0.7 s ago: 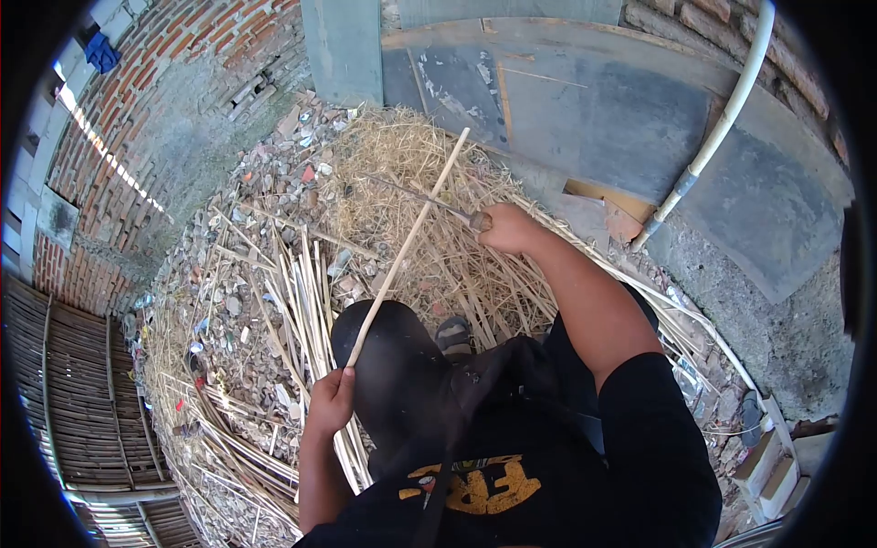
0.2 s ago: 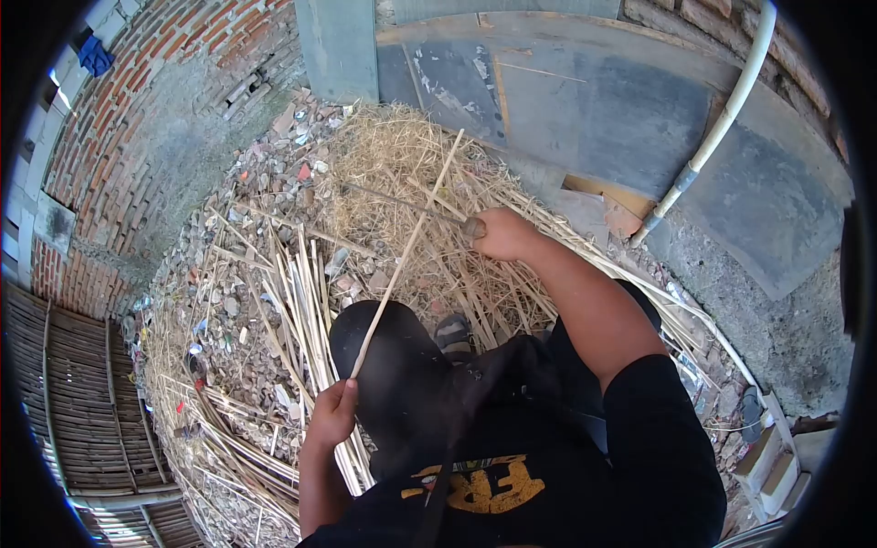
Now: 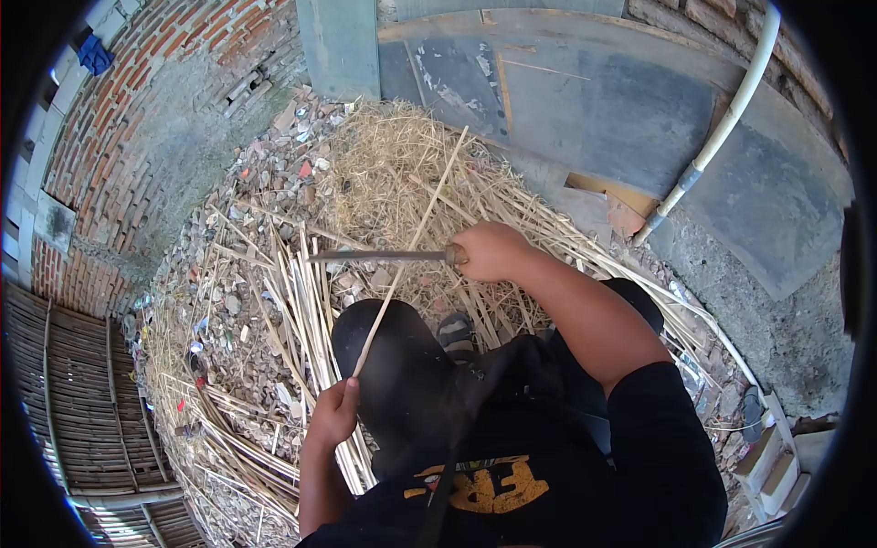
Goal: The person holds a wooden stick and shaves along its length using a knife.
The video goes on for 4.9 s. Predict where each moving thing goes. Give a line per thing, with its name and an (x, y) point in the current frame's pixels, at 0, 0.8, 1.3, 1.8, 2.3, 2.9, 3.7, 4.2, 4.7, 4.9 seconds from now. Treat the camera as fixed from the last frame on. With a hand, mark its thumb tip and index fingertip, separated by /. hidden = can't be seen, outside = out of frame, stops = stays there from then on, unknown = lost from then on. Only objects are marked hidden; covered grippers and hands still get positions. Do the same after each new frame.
long thin bamboo stick: (412, 247) (409, 246) (419, 250) (420, 256) (418, 242) (410, 257) (406, 248) (394, 254) (379, 282) (348, 271)
long knife with wooden handle: (400, 255) (431, 219) (408, 258) (441, 235) (425, 185) (453, 192) (411, 221) (441, 240) (463, 222) (481, 204)
left hand: (354, 379)/(357, 402) (355, 378)/(354, 398) (359, 377)/(354, 398) (359, 379)/(352, 400) (357, 379)/(353, 399) (378, 414)/(372, 435) (372, 372)/(374, 389) (367, 376)/(373, 393) (361, 419)/(365, 432) (340, 429)/(349, 440)
right hand: (467, 268)/(466, 258) (482, 246)/(477, 241) (478, 265)/(473, 257) (472, 260)/(472, 250) (479, 226)/(484, 209) (517, 230)/(514, 207) (469, 252)/(478, 234) (500, 263)/(507, 245) (531, 258)/(527, 234) (543, 245)/(541, 216)

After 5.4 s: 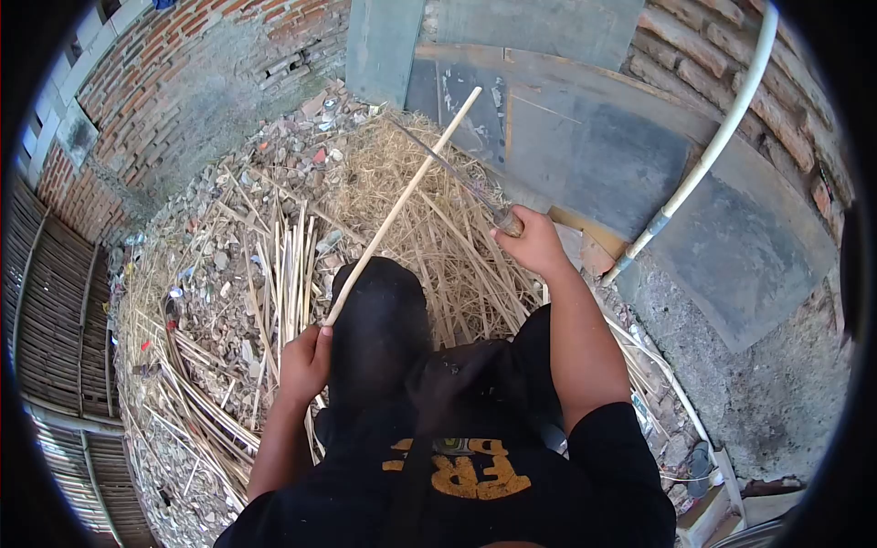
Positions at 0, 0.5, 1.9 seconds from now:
long thin bamboo stick: (401, 203) (423, 215) (418, 220)
long knife with wooden handle: (463, 179) (405, 241) (413, 220)
left hand: (326, 327)/(322, 347) (338, 301)/(326, 318) (337, 318)/(326, 338)
right hand: (493, 236)/(507, 224) (466, 259)/(467, 247) (464, 255)/(463, 244)

